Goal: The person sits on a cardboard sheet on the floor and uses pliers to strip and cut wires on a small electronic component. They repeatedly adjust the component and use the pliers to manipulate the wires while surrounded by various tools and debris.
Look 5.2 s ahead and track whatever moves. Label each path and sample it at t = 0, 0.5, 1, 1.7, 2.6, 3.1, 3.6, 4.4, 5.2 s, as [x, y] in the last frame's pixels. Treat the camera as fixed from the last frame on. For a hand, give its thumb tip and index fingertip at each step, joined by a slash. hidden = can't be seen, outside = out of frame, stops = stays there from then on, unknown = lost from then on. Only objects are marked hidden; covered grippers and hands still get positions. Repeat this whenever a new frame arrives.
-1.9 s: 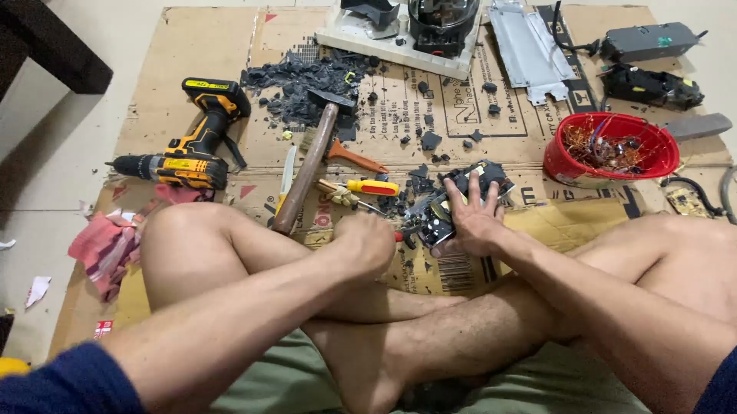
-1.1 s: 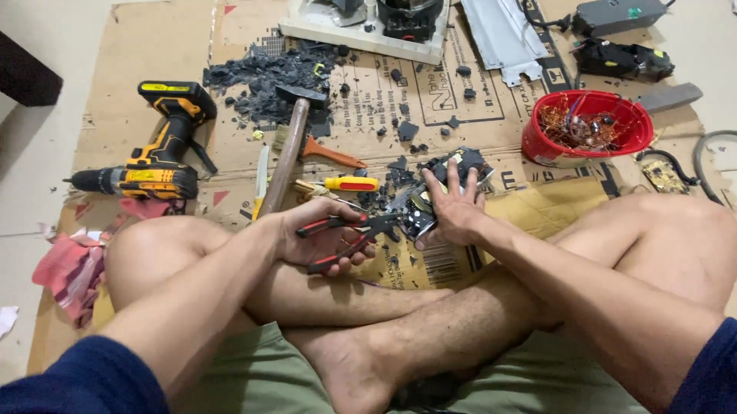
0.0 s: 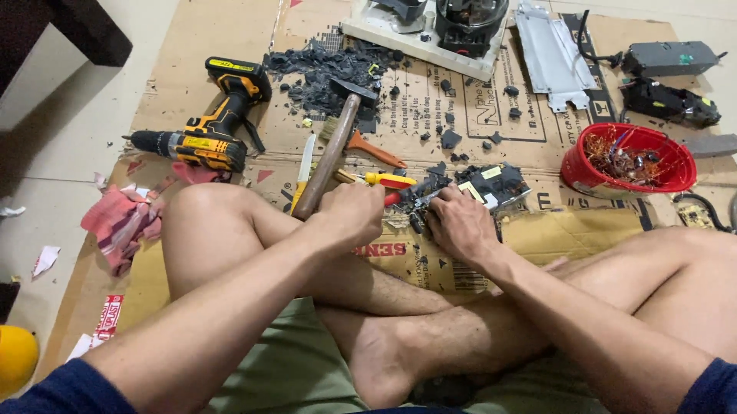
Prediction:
red and black pliers: [389, 200] [394, 190] [379, 202] [371, 187] [400, 210] [418, 206] [411, 202] [387, 205] [391, 214]
black and silver electronic component: [474, 197] [474, 198] [460, 189] [457, 195] [477, 219] stops
left hand: [372, 217]/[375, 207] [388, 214]/[374, 212] [369, 233]/[364, 217] [370, 214]/[368, 209] [388, 230]/[379, 221] [411, 227]/[399, 223] [400, 224]/[393, 221] [364, 211]/[368, 207] [369, 231]/[365, 228]
right hand: [433, 219]/[440, 217] [448, 245]/[435, 189] [468, 213]/[463, 175] [462, 219]/[452, 182] [439, 231]/[464, 203] [437, 230]/[467, 204] [445, 235]/[467, 203] [460, 253]/[459, 214] [460, 243]/[461, 200]

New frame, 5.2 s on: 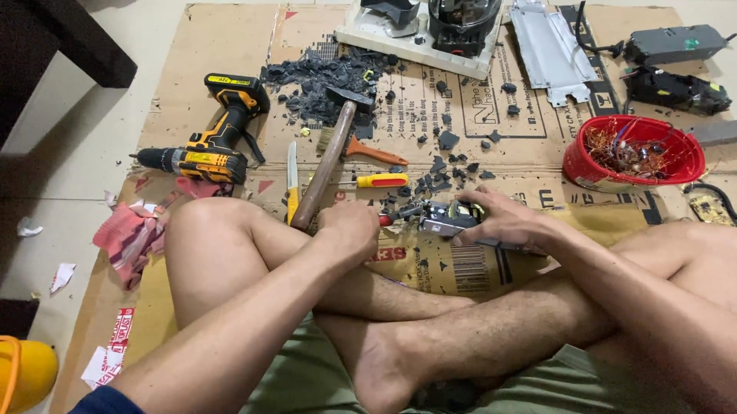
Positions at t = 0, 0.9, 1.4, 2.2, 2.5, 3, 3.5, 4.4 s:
red and black pliers: [387, 220] [391, 223] [402, 252] [406, 248] [418, 252] [411, 251] [410, 239] [404, 220]
left hand: [365, 238]/[362, 235] [392, 234]/[386, 247] [419, 244]/[420, 257] [421, 257]/[417, 261] [428, 250]/[426, 261] [422, 248]/[428, 255] [433, 267]/[403, 252] [404, 254]/[386, 246]
right hand: [454, 246]/[456, 203] [459, 247]/[458, 204] [463, 251]/[457, 209] [447, 256]/[460, 207] [454, 258]/[459, 196] [449, 258]/[461, 204] [445, 255]/[460, 205] [437, 235]/[464, 202]

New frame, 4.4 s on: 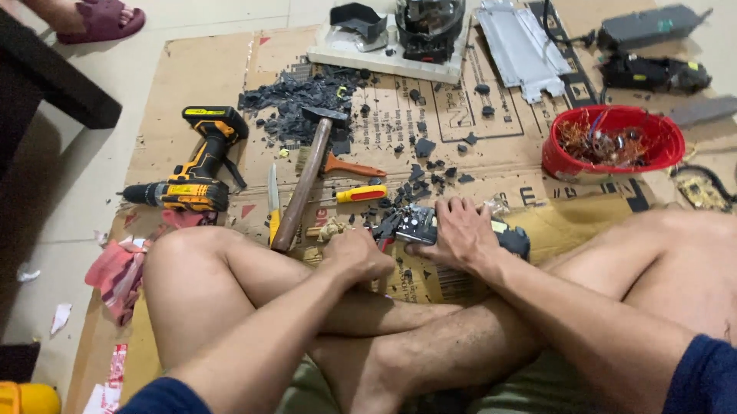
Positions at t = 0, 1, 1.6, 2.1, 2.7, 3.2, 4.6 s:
red and black pliers: [383, 236] [373, 231] [363, 231] [362, 231] [365, 224] [354, 219] [362, 237]
left hand: [384, 270]/[368, 262] [364, 257]/[351, 243] [350, 240]/[348, 216] [348, 235]/[342, 232] [347, 226]/[342, 223] [352, 232]/[346, 206] [345, 241]/[343, 233]
right hand: [417, 248]/[442, 212] [418, 266]/[439, 215] [407, 215]/[409, 209] [399, 206]/[412, 202] [396, 226]/[392, 216] [392, 229]/[405, 221] [397, 217]/[402, 217]

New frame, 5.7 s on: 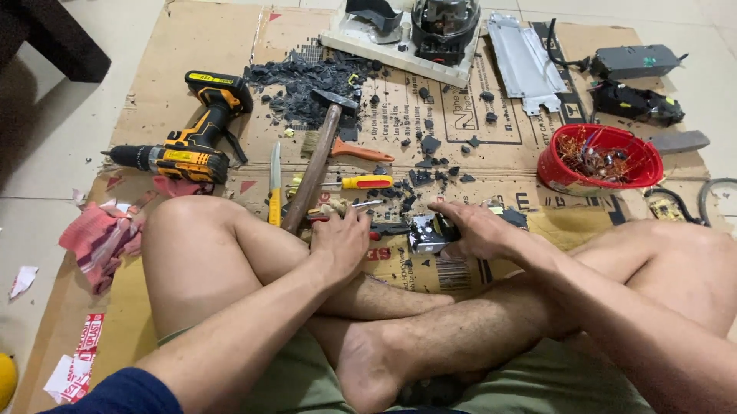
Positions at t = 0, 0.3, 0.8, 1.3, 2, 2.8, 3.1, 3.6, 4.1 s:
red and black pliers: [375, 231] [371, 222] [375, 222] [384, 222] [400, 252] [469, 167] [420, 237] [423, 279] [415, 270]
black and silver electronic component: [463, 228] [463, 226] [463, 227] [464, 227] [463, 225] [492, 224] [472, 213] [468, 220] [468, 220]
left hand: [358, 234]/[356, 229] [362, 250]/[354, 223] [361, 231]/[360, 213] [363, 225]/[357, 233] [419, 239]/[420, 248] [465, 135]/[478, 134] [434, 223]/[447, 237] [442, 267]/[443, 271] [432, 264]/[439, 262]
right hand: [448, 254]/[432, 211] [444, 255]/[433, 206] [444, 254]/[432, 206] [443, 254]/[432, 205] [442, 252]/[440, 212] [446, 247]/[438, 216] [436, 228]/[435, 196] [442, 218]/[435, 214] [473, 193]/[469, 184]

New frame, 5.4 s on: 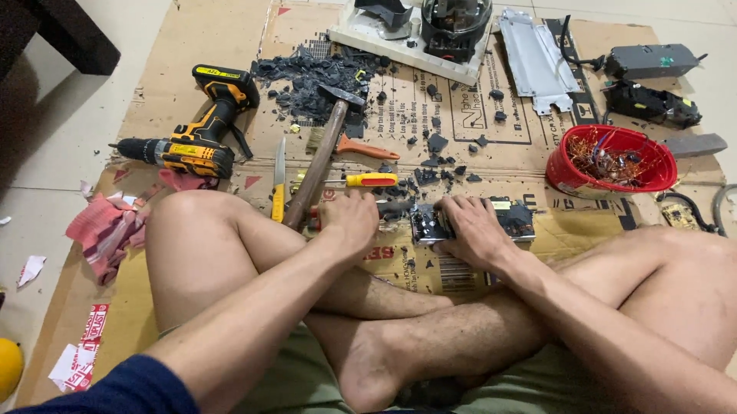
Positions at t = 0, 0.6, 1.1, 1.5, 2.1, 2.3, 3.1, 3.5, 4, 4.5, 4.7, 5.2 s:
red and black pliers: [378, 213] [394, 205] [402, 203] [411, 221] [399, 231] [410, 231] [381, 220] [384, 189] [361, 203] [387, 210] [399, 206] [406, 209]
black and silver electronic component: [472, 222] [476, 223] [476, 224] [479, 222] [476, 222] [476, 223] [476, 225] [475, 225] [471, 224] [461, 213] stops
left hand: [362, 220]/[359, 212] [375, 210]/[374, 194] [376, 211]/[370, 208] [400, 240]/[385, 247] [405, 238]/[389, 241] [411, 231]/[407, 243] [382, 244]/[381, 245] [368, 225]/[374, 214] [346, 219]/[358, 188] [357, 219]/[383, 198] [360, 217]/[389, 198] [363, 211]/[389, 200]
right hand: [441, 247]/[437, 213] [448, 250]/[440, 212] [442, 251]/[443, 217] [442, 249]/[449, 221] [441, 246]/[449, 220] [441, 245]/[448, 217] [412, 244]/[426, 207] [420, 245]/[422, 204] [455, 252]/[428, 230] [440, 260]/[456, 193] stops

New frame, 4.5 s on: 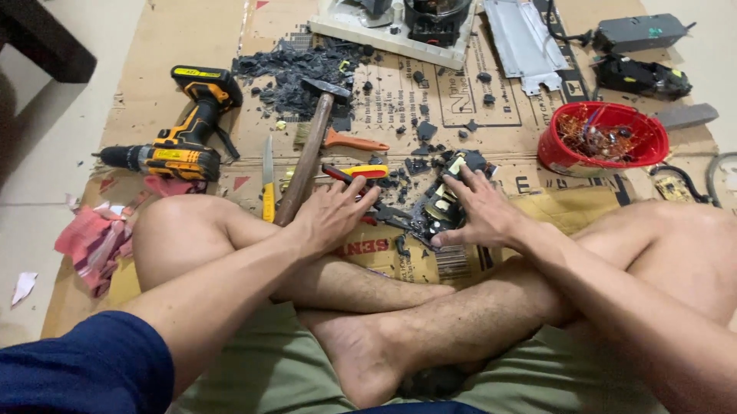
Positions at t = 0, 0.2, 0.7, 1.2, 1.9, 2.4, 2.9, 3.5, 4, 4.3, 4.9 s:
red and black pliers: [368, 204] [384, 196] [396, 196] [392, 210] [385, 235] [351, 205] [341, 229] [333, 179] [334, 188] stops
screwdriver with beige wrapped handle: [331, 201] [331, 201] [331, 201] [331, 201] [331, 201] [331, 201] [331, 201] [333, 197] [335, 194] [365, 236] [398, 250]
left hand: [348, 214]/[373, 191] [351, 211]/[379, 190] [354, 205]/[380, 192] [383, 235]/[374, 246] [384, 243]/[372, 250] [341, 208]/[340, 206] [339, 224]/[337, 222] [343, 207]/[334, 187] [340, 216]/[324, 203] [375, 245]/[361, 256] [397, 275]/[391, 261]
right hand: [434, 249]/[446, 180] [434, 256]/[445, 179] [432, 253]/[448, 177] [433, 250]/[446, 177] [425, 220]/[429, 190] [410, 218]/[408, 202] [430, 206]/[422, 193] [448, 240]/[428, 195] [422, 269]/[419, 199] stops

